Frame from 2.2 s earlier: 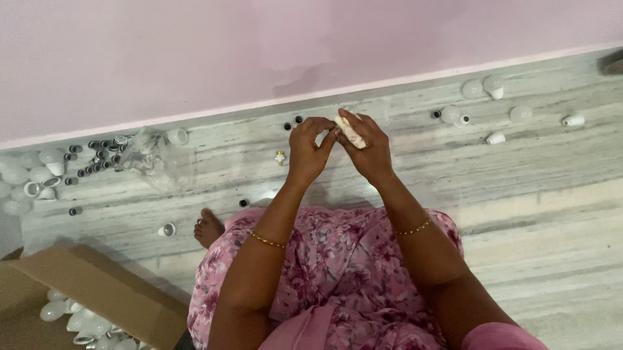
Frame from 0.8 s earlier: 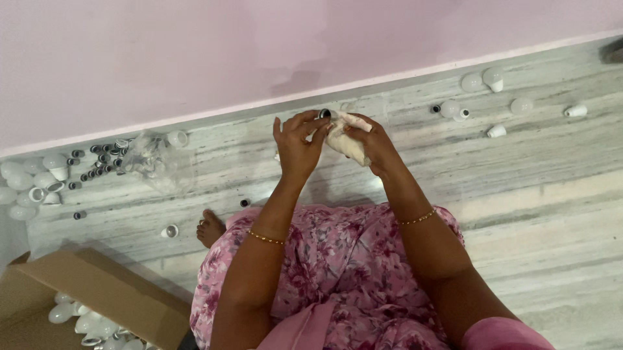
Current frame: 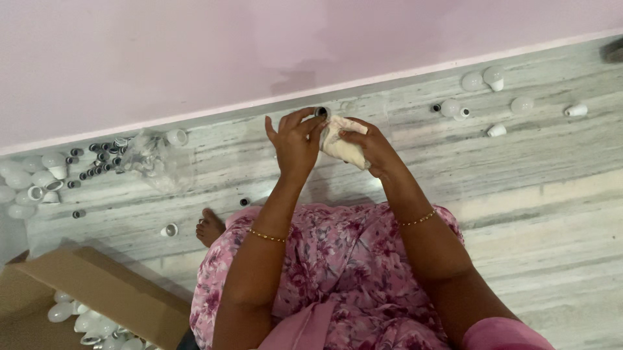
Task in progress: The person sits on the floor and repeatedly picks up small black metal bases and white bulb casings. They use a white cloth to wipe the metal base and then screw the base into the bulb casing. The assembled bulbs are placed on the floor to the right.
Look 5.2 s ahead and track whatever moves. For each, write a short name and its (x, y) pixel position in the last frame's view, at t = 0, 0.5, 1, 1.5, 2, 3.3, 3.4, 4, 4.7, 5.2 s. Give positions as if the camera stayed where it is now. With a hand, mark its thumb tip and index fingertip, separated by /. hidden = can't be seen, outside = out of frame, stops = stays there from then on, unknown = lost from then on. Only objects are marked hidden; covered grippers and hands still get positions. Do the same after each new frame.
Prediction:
white wiping cloth: (344, 142) (345, 139) (342, 143) (342, 147) (354, 124) (331, 142) (334, 134) (340, 145) (350, 136) (354, 127)
black and silver bulb base: (321, 114) (328, 117) (322, 112) (324, 113) (327, 124) (320, 119) (318, 119) (321, 115) (39, 346) hidden
left hand: (324, 125)/(323, 119) (326, 129)/(328, 123) (323, 124)/(322, 118) (326, 123)/(325, 117) (330, 129)/(323, 113) (317, 124)/(323, 105) (318, 120)/(320, 107) (315, 118)/(319, 98) (91, 291)/(93, 286) (162, 165)/(167, 168)
right hand: (344, 134)/(337, 121) (346, 131)/(340, 116) (342, 136)/(333, 122) (339, 139)/(332, 128) (349, 125)/(349, 112) (331, 138)/(323, 119) (338, 141)/(322, 121) (345, 135)/(331, 121) (354, 127)/(347, 115) (359, 119)/(355, 107)

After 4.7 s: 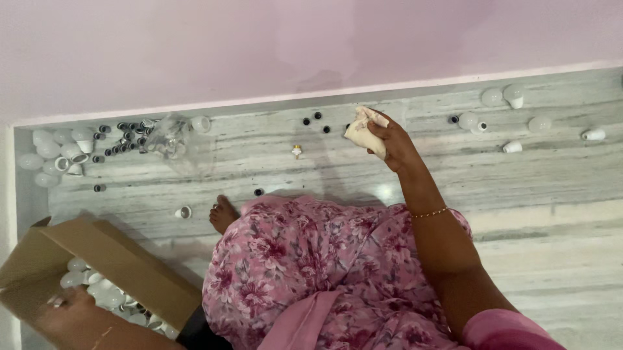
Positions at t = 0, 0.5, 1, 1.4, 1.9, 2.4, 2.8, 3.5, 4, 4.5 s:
white wiping cloth: (365, 131) (369, 123) (361, 123) (368, 125) (356, 117) (348, 126) (350, 134) (349, 145) (363, 128) (359, 141)
black and silver bulb base: (307, 122) (307, 122) (310, 118) (312, 115) (342, 102) (334, 110) (335, 116) (338, 114) (347, 113) (343, 118)
left hand: (108, 258)/(109, 254) (184, 148)/(188, 152) (305, 135)/(304, 127) (322, 129)/(319, 121) (343, 124)/(330, 90) (339, 130)/(330, 93) (339, 134)/(332, 96) (340, 133)/(336, 94) (344, 133)/(340, 101) (346, 133)/(345, 105)
right hand: (369, 122)/(364, 111) (375, 115)/(372, 104) (366, 113)/(364, 101) (372, 118)/(371, 106) (366, 135)/(353, 105) (353, 140)/(344, 108) (348, 139)/(342, 113) (347, 140)/(343, 113) (345, 128)/(352, 107) (345, 141)/(345, 123)

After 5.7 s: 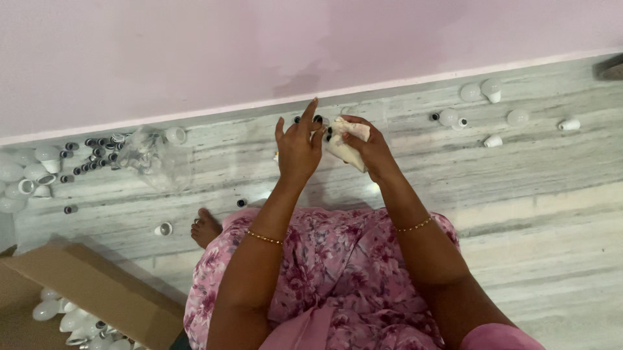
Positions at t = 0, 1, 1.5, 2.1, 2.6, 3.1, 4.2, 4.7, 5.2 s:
white wiping cloth: (347, 141) (345, 145) (347, 144) (341, 141) (336, 150) (330, 150) (337, 149) (339, 140) (337, 151)
black and silver bulb base: (319, 121) (319, 121) (315, 124) (326, 141) (321, 132) (319, 135) (317, 132) (324, 125) (322, 130)
left hand: (324, 131)/(318, 102) (320, 129)/(314, 105) (312, 125)/(313, 109) (326, 140)/(311, 112) (320, 130)/(313, 108) (319, 125)/(319, 121) (321, 137)/(324, 128) (321, 126)/(321, 119) (321, 136)/(322, 121)
right hand: (344, 137)/(342, 120) (343, 138)/(337, 125) (344, 137)/(341, 124) (335, 137)/(331, 128) (331, 140)/(327, 131) (325, 144)/(323, 133) (330, 142)/(325, 133) (334, 140)/(327, 124) (332, 142)/(326, 131)

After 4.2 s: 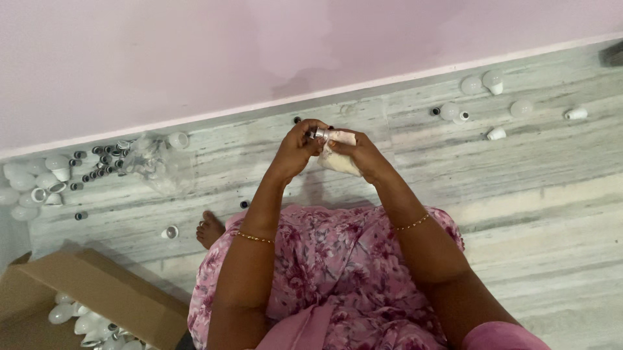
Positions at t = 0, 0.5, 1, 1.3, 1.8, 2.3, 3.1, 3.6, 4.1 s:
white wiping cloth: (339, 151) (341, 141) (338, 153) (339, 143) (335, 155) (343, 142) (329, 143) (338, 147) (355, 140)
black and silver bulb base: (318, 134) (325, 126) (323, 131) (324, 126) (321, 128) (320, 122) (315, 129) (300, 113) hidden
left hand: (323, 138)/(325, 130) (322, 127)/(322, 121) (322, 137)/(323, 122) (322, 126)/(321, 115) (317, 131)/(320, 116) (318, 128)/(318, 113) (313, 122)/(315, 120) (289, 116)/(291, 103) (32, 287)/(44, 278)
right hand: (331, 144)/(327, 135) (336, 141)/(328, 126) (334, 144)/(328, 132) (333, 143)/(326, 126) (336, 143)/(329, 133) (341, 132)/(338, 121) (334, 153)/(316, 131) (343, 146)/(332, 136) (357, 137)/(351, 134)

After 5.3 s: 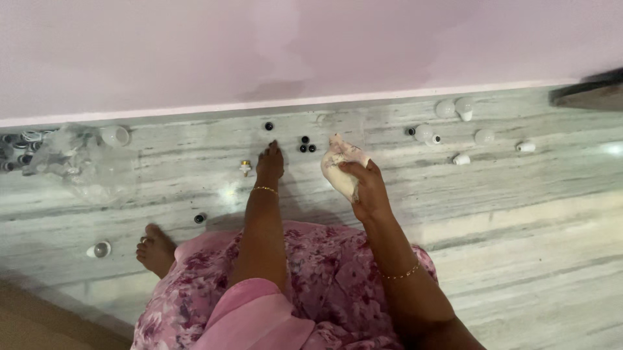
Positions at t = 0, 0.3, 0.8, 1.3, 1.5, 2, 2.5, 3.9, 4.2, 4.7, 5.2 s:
white wiping cloth: (342, 166) (340, 160) (323, 174) (308, 162) (312, 167) (316, 171) (317, 177) (305, 179) (316, 179) (318, 187) (323, 176)
black and silver bulb base: (274, 144) (278, 161) (338, 258) (323, 210) (320, 218) (316, 230) (314, 232) (302, 221) (315, 223) (319, 228) (320, 227)
left hand: (277, 162)/(277, 144) (279, 153)/(280, 147) (307, 187)/(302, 170) (304, 169)/(292, 133) (307, 171)/(281, 129) (303, 173)/(266, 123) (303, 173)/(263, 123) (295, 172)/(264, 120) (304, 172)/(266, 123) (307, 175)/(279, 124) (303, 171)/(298, 138)
right hand: (343, 165)/(341, 153) (345, 157)/(339, 150) (326, 179)/(320, 156) (309, 177)/(306, 146) (313, 180)/(308, 148) (311, 179)/(305, 150) (311, 180)/(303, 153) (310, 186)/(294, 159) (311, 182)/(304, 150) (318, 175)/(306, 151) (304, 180)/(309, 151)

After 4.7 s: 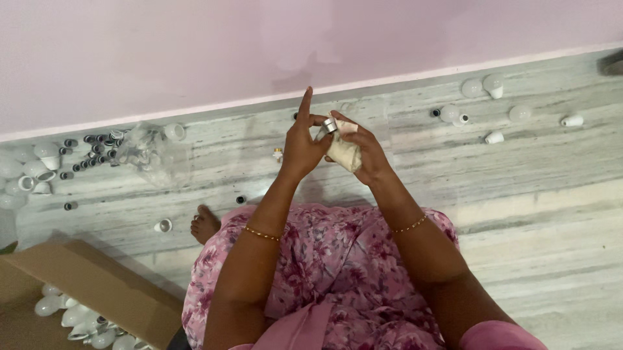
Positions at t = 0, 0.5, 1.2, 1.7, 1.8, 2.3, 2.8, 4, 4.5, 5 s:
black and silver bulb base: (330, 125) (333, 128) (340, 123) (335, 121) (324, 115) (320, 117) (317, 109) (322, 120) (324, 125) (306, 108)
left hand: (333, 136)/(307, 86) (329, 131)/(324, 102) (338, 130)/(340, 107) (333, 126)/(334, 105) (324, 121)/(323, 100) (320, 123)/(316, 99) (325, 120)/(319, 102) (319, 120)/(326, 108) (322, 118)/(319, 118) (294, 103)/(303, 101)
right hand: (343, 133)/(332, 115) (330, 138)/(334, 112) (349, 131)/(343, 124) (345, 131)/(340, 125) (348, 130)/(341, 123) (351, 130)/(345, 114) (345, 130)/(343, 117) (333, 141)/(328, 124) (337, 142)/(325, 125) (357, 127)/(347, 123)

